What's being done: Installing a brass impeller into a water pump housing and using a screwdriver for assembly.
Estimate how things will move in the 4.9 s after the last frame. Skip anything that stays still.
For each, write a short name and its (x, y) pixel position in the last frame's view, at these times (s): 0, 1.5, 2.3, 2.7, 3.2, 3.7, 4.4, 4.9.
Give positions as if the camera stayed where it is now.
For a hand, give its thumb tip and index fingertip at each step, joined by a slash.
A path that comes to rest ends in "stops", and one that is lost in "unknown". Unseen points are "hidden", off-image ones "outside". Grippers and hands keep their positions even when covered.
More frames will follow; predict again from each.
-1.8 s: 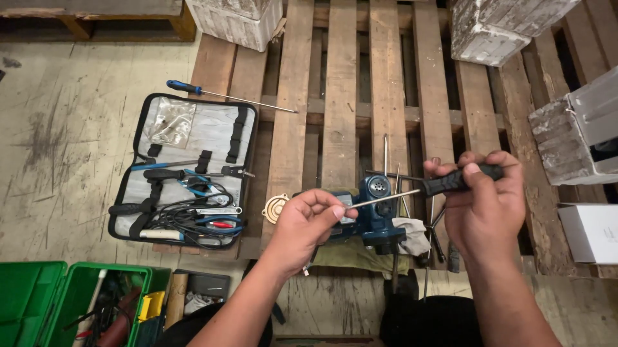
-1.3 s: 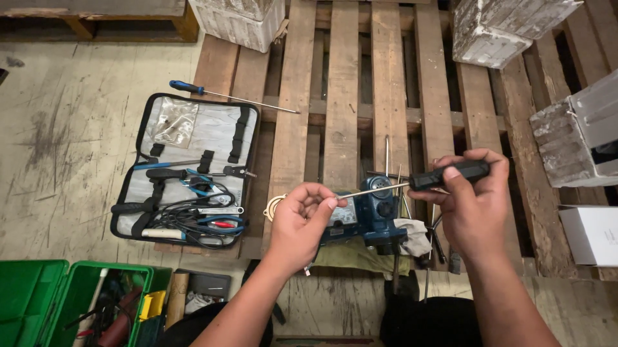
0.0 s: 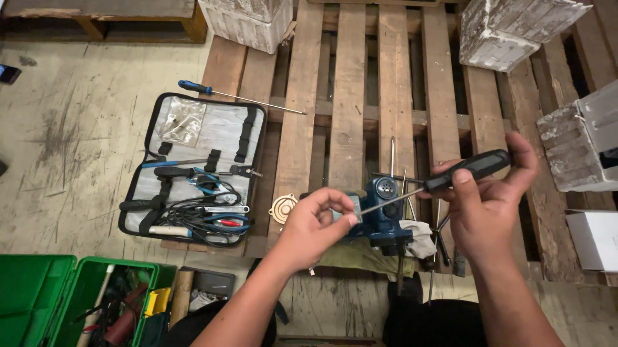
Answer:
black-handled screwdriver: (437, 181) (412, 194) (362, 219) (356, 219) (355, 220) (347, 223) stops
small metal screw: (352, 217) (349, 230) hidden hidden hidden hidden hidden hidden
left hand: (354, 219)/(352, 209) (337, 211)/(329, 188) (335, 215)/(331, 198) (335, 215)/(330, 198) (335, 216)/(330, 198) (335, 215)/(329, 197) (334, 215)/(330, 193) (325, 231)/(340, 194)
right hand: (460, 171)/(505, 141) (415, 192)/(462, 157) (354, 226)/(372, 204) (349, 226)/(359, 209) (350, 226)/(361, 211) (345, 229)/(347, 213) (347, 232)/(340, 200) (343, 226)/(341, 206)

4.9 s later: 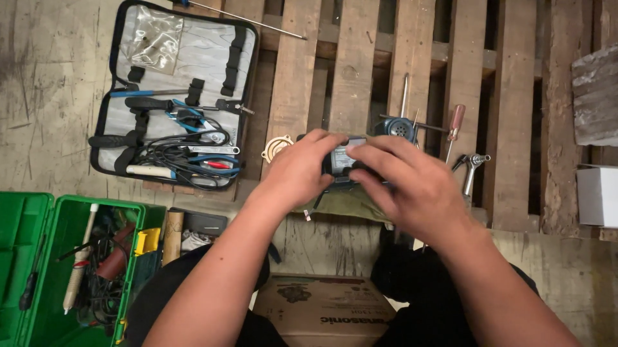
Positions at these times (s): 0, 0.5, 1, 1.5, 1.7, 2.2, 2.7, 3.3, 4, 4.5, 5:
black-handled screwdriver: (359, 168) (366, 162) (365, 166) (361, 168) (363, 167) (367, 166) (358, 172) (349, 179) (359, 173) stops
left hand: (326, 178)/(346, 137) (329, 182)/(348, 135) (338, 176)/(344, 143) stops
right hand: (352, 174)/(352, 151) (358, 173)/(367, 131) (368, 177)/(358, 131) (373, 179)/(355, 133) (350, 169)/(362, 150) (351, 171)/(371, 152) (356, 182)/(357, 148) (355, 182)/(336, 155) (360, 188)/(353, 147) (356, 184)/(342, 147) (349, 182)/(358, 160)

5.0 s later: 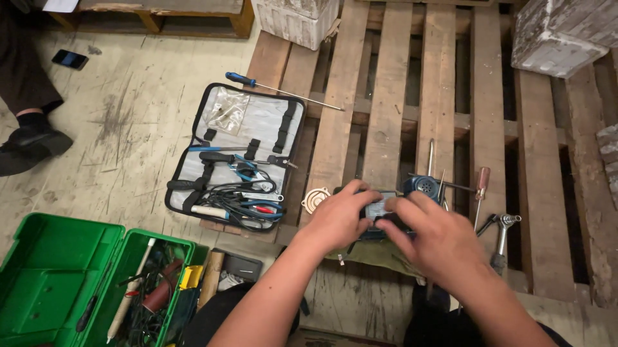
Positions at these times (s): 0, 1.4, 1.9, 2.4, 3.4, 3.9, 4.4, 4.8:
black-handled screwdriver: (391, 221) (385, 219) (398, 213) (388, 222) (399, 215) (404, 213) (446, 189) (469, 194)
left hand: (370, 221)/(379, 198) (368, 223)/(378, 199) (368, 224)/(378, 200) (366, 221)/(382, 199) (369, 225)/(380, 200) (370, 223)/(378, 195) (370, 185)/(379, 154) (375, 188)/(380, 163)
right hand: (381, 227)/(388, 208) (391, 208)/(413, 218) (393, 219)/(411, 209) (392, 226)/(395, 212) (398, 224)/(411, 215) (394, 218)/(416, 216) (463, 198)/(469, 177) (510, 200)/(510, 191)

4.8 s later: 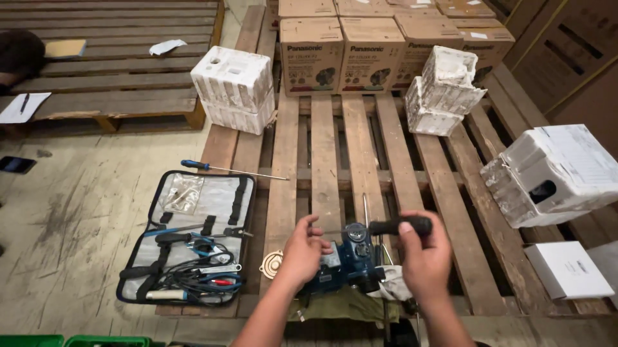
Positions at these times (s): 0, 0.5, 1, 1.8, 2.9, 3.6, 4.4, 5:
black-handled screwdriver: (378, 228) (384, 225) (339, 241) (333, 246) (335, 246) (333, 244) (395, 209) (386, 192)
left hand: (315, 238)/(317, 217) (317, 240)/(315, 219) (320, 236)/(322, 210) (322, 243)/(326, 216) (326, 250)/(329, 215) (322, 246)/(327, 214) (309, 220)/(308, 217) (308, 218)/(308, 215)
right hand: (404, 227)/(403, 221) (404, 213)/(394, 214) (331, 243)/(330, 236) (325, 251)/(334, 247) (328, 250)/(336, 252) (326, 247)/(336, 249) (378, 211)/(382, 201) (412, 197)/(419, 183)

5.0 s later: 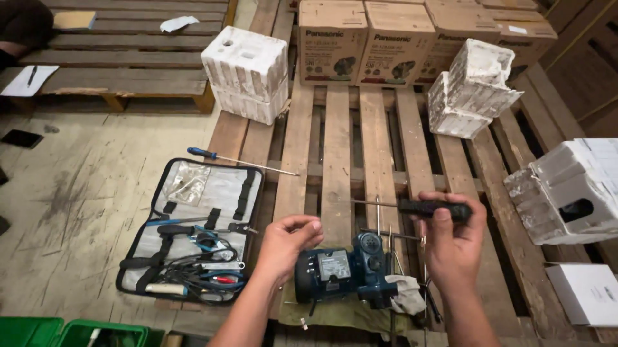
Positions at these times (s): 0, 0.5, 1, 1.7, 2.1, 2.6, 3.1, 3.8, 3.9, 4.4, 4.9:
black-handled screwdriver: (409, 206) (402, 218) (399, 219) (396, 217) (374, 224) (348, 228) (338, 234) (337, 236) (340, 236) (333, 242) (341, 242)
left hand: (320, 225)/(320, 221) (327, 235)/(322, 226) (328, 233)/(321, 224) (327, 233)/(321, 223) (334, 248)/(338, 236) (317, 250)/(331, 236) (323, 258)/(329, 239) (325, 258)/(331, 240) (325, 258)/(330, 240) (326, 257)/(331, 247) (328, 258)/(332, 247)
right hand: (439, 216)/(449, 200) (444, 216)/(442, 202) (447, 212)/(444, 198) (440, 209)/(439, 197) (392, 226)/(420, 201) (353, 229)/(361, 204) (335, 242)/(335, 220) (336, 244)/(335, 224) (338, 244)/(337, 222) (331, 250)/(327, 231) (330, 248)/(336, 230)

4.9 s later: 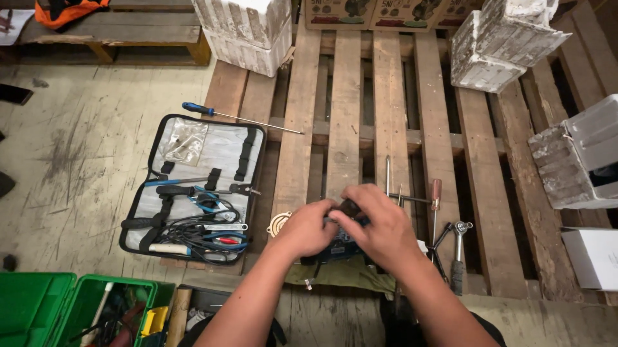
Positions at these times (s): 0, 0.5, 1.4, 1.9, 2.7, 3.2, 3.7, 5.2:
left hand: (333, 223)/(338, 211) (331, 220)/(325, 228) (338, 218)/(338, 217) (340, 221)/(335, 216) (336, 221)/(337, 217) (334, 221)/(338, 217) (334, 219)/(339, 213) (332, 256)/(332, 217)
right hand: (336, 214)/(342, 195) (335, 217)/(336, 178) (339, 215)/(349, 193) (335, 221)/(341, 195) (346, 214)/(333, 184) (349, 213)/(336, 183) (350, 212)/(333, 186) (330, 210)/(331, 199)

